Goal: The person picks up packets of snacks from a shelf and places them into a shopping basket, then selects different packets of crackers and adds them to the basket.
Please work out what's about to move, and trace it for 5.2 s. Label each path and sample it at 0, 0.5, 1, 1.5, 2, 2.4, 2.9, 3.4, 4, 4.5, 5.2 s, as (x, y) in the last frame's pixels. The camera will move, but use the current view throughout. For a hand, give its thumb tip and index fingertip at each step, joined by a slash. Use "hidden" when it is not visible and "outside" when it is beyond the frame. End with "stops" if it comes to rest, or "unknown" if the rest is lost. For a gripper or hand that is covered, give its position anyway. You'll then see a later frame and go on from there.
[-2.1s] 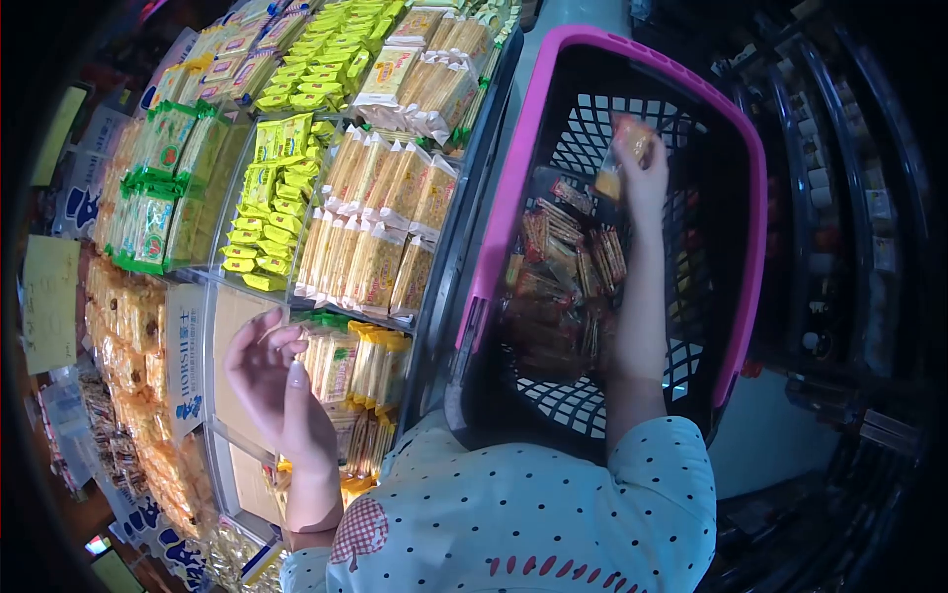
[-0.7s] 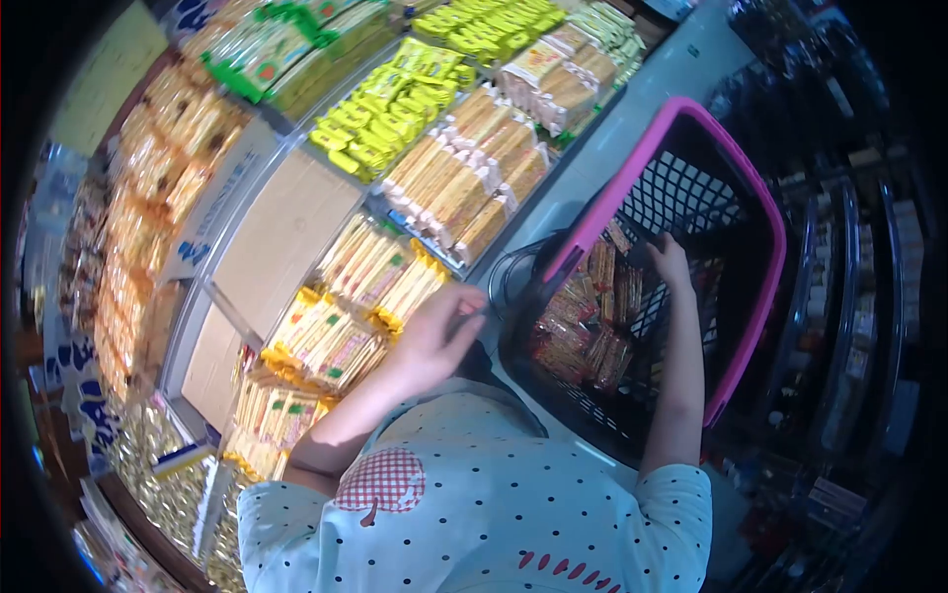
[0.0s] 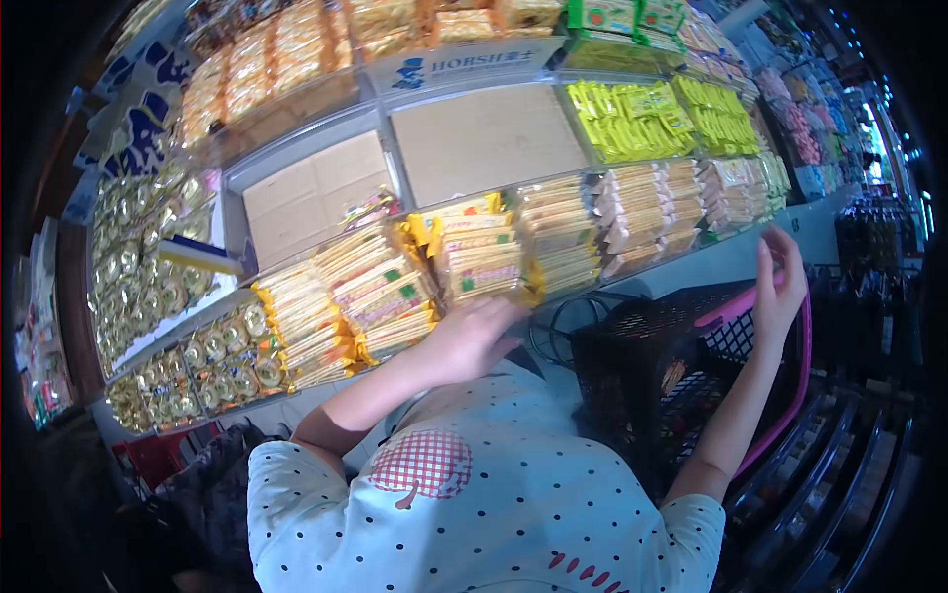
stack of clear cracker packets with green labels: (385, 296) (385, 296) (385, 296) (385, 296) (385, 296) (380, 297) (321, 324) (279, 306) (266, 282) (522, 228) (723, 341)
left hand: (516, 341)/(524, 314) (336, 314)/(303, 279) (373, 319)/(335, 255) (375, 314)/(339, 249) (373, 315)/(357, 268) (372, 324)/(372, 299) (317, 350)/(297, 329) (291, 321)/(279, 301) (262, 300)/(260, 273) (484, 238)/(475, 192) (725, 357)/(743, 304)
right hand: (761, 244)/(769, 229) (439, 192)/(426, 165) (472, 260)/(460, 225) (425, 296)/(398, 257) (409, 302)/(385, 271) (394, 310)/(389, 292) (371, 279)/(354, 258) (360, 271)/(357, 262) (385, 268)/(379, 227) (549, 262)/(573, 199) (750, 378)/(733, 336)

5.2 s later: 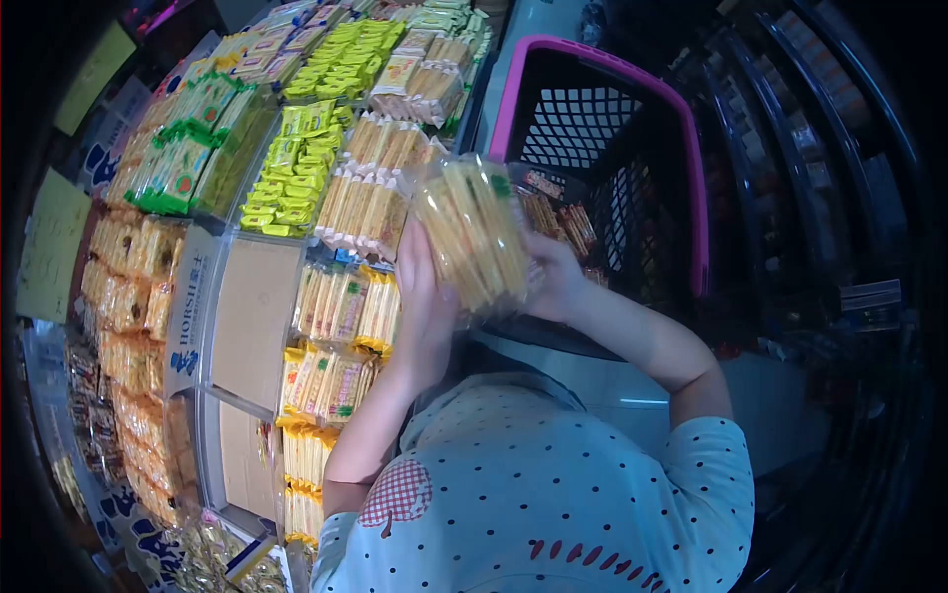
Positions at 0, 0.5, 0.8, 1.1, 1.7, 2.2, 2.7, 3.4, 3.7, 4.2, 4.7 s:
stack of clear cracker packets with green labels: (471, 237) (612, 144) (583, 163) (540, 170) (518, 174) hidden hidden hidden hidden hidden hidden
stack of clear cracker packets with green labels: (344, 305) (344, 305) (344, 305) (344, 305) (344, 305) (344, 305) (344, 305) (344, 305) (344, 305) (330, 301) (307, 292)
left hand: (450, 280)/(414, 216) (502, 261)/(493, 210) (502, 269)/(491, 220) (494, 271)/(480, 231) (482, 275)/(476, 240) (485, 304)/(476, 264) (357, 394)/(333, 375) (332, 407)/(289, 384) (321, 409)/(294, 390) (331, 407)/(298, 380) (343, 405)/(303, 366)
right hand: (520, 234)/(465, 228) (629, 138)/(609, 136) (590, 150)/(580, 153) (544, 155)/(536, 157) (525, 152)/(513, 165) (547, 113)/(547, 113) (314, 254)/(289, 240) (323, 322)/(301, 323) (323, 322)/(312, 321) (346, 307)/(327, 311) (335, 285)/(296, 271)

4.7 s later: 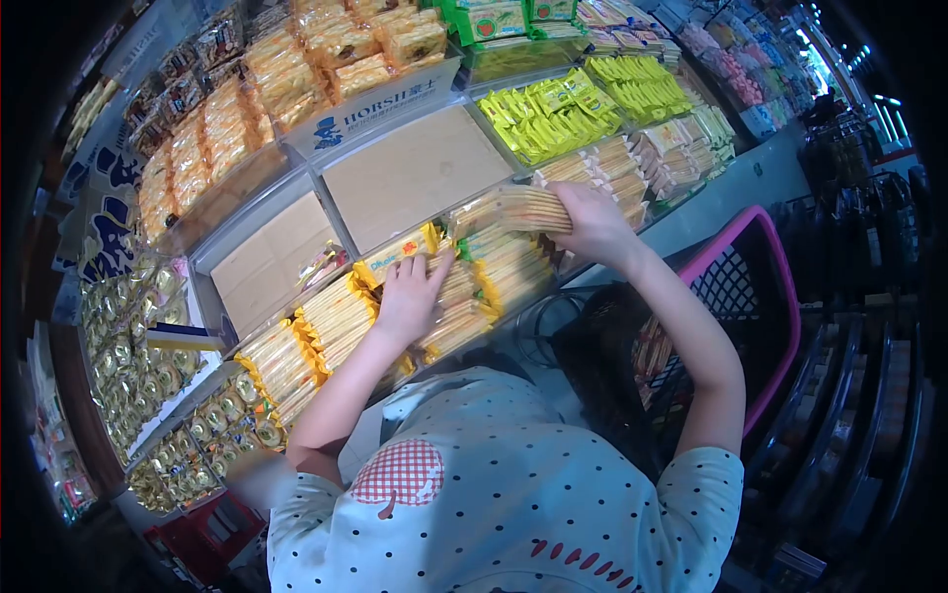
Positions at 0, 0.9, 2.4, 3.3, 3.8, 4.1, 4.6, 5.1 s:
stack of clear cracker packets with green labels: (518, 209) (745, 245) (660, 309) (705, 304) (705, 304) hidden hidden hidden
stack of clear cracker packets with green labels: (441, 282) (448, 277) (534, 265) (721, 280) (698, 310) (675, 299) hidden hidden
left hand: (437, 311)/(446, 251) (444, 301)/(447, 250) (546, 258)/(535, 252) (746, 298)/(712, 240) (571, 242)/(564, 209) (490, 257)/(483, 228) (435, 281)/(436, 261) (413, 310)/(413, 292)
right hand: (559, 232)/(550, 193) (751, 264)/(737, 236) (665, 300)/(663, 307) (742, 327)/(741, 269) (698, 302)/(699, 311) (671, 291)/(675, 303) (765, 271)/(771, 276) (524, 224)/(511, 208)

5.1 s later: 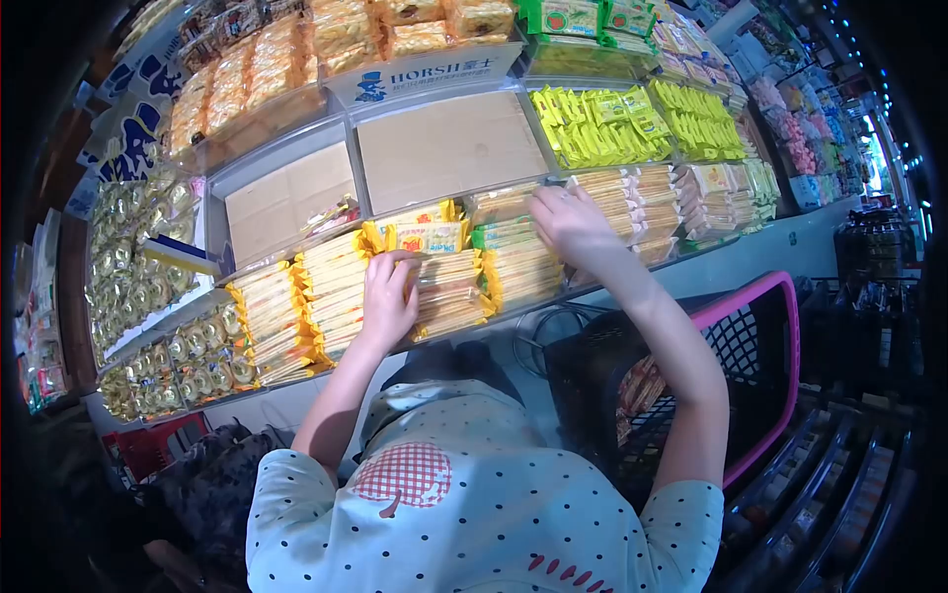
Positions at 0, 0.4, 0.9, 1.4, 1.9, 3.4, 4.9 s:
small bunch of clear cracker packets: (504, 205) (504, 205) (508, 212) (612, 235) (651, 312) (687, 328) hidden
left hand: (410, 284)/(415, 265) (350, 301)/(350, 292) (425, 314)/(431, 293) (434, 289)/(430, 279) (619, 324)/(620, 305) (593, 277)/(597, 266) (437, 332)/(436, 306)
right hand: (545, 225)/(535, 205) (518, 223)/(502, 196) (523, 222)/(517, 212) (613, 239)/(609, 221) (691, 335)/(683, 302) (698, 325)/(698, 329) (518, 254)/(513, 224)

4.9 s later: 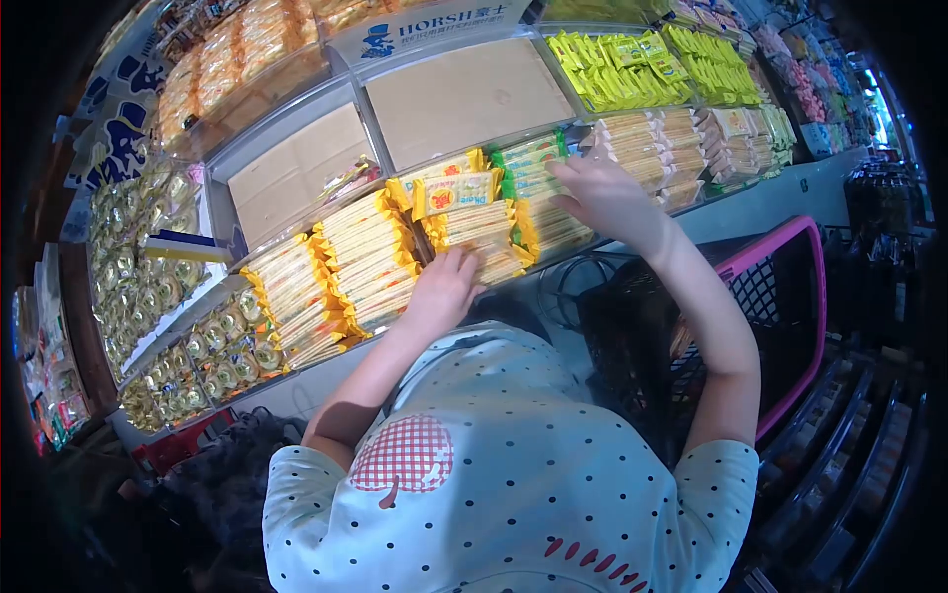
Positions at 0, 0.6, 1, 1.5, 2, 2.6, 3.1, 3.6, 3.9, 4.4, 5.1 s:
yellow cracker packet: (455, 193) (455, 193) (455, 193) (455, 203) (498, 174) (578, 203) (648, 247) (731, 389) (718, 436) (704, 446) (700, 468)
yellow cracker packet: (436, 173) (436, 173) (436, 173) (441, 185) (490, 161) (566, 179) (639, 216) (746, 364) (738, 421) (731, 436) (727, 457)
single clear cracker packet: hidden hidden hidden hidden hidden hidden hidden hidden (486, 256) (476, 251) (768, 335)
left hand: (479, 289)/(476, 261) (467, 275)/(474, 253) (467, 262)/(472, 248) (446, 267)/(455, 245) (438, 238)/(434, 214) (480, 290)/(490, 254) (472, 281)/(484, 248) (478, 283)/(488, 259) (490, 285)/(483, 254) (481, 272)/(476, 249) (781, 348)/(779, 338)
right hand: (563, 198)/(555, 167) (569, 220)/(569, 201) (516, 197)/(502, 173) (456, 194)/(436, 171) (523, 183)/(508, 154) (599, 218)/(607, 178) (651, 269)/(675, 233) (710, 402)/(747, 389) (703, 452)/(736, 443) (699, 466)/(728, 457) (715, 484)/(730, 475)

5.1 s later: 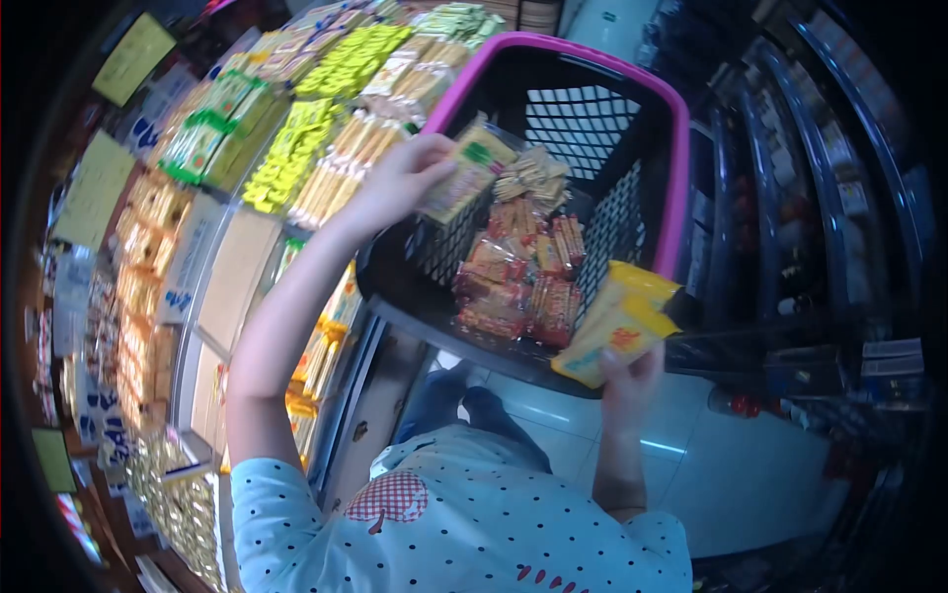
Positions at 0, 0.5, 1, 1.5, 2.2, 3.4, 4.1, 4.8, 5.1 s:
yellow cracker packet: (613, 342) (618, 351) (618, 344) (610, 349) (392, 406) (231, 415) (223, 421) (223, 410) (223, 410)
yellow cracker packet: (622, 301) (631, 317) (632, 308) (603, 311) (369, 378) (227, 462) (218, 460) stops
single clear cracker packet: (468, 170) (521, 204) (513, 213) (513, 213) hidden hidden hidden hidden hidden
left hand: (453, 167)/(457, 161) (530, 222)/(533, 213) (556, 160)/(556, 141) (317, 371)/(295, 360) (317, 374)/(301, 362) (233, 469)/(218, 454) (232, 470)/(215, 457) (229, 472)/(207, 462) (262, 457)/(245, 442)
right hand: (604, 350)/(637, 317) (596, 360)/(637, 334) (601, 356)/(643, 332) (602, 358)/(635, 320) (394, 426)/(395, 375) (231, 415)/(216, 401) (237, 420)/(215, 416) (257, 357)/(248, 348) (293, 362)/(268, 351)

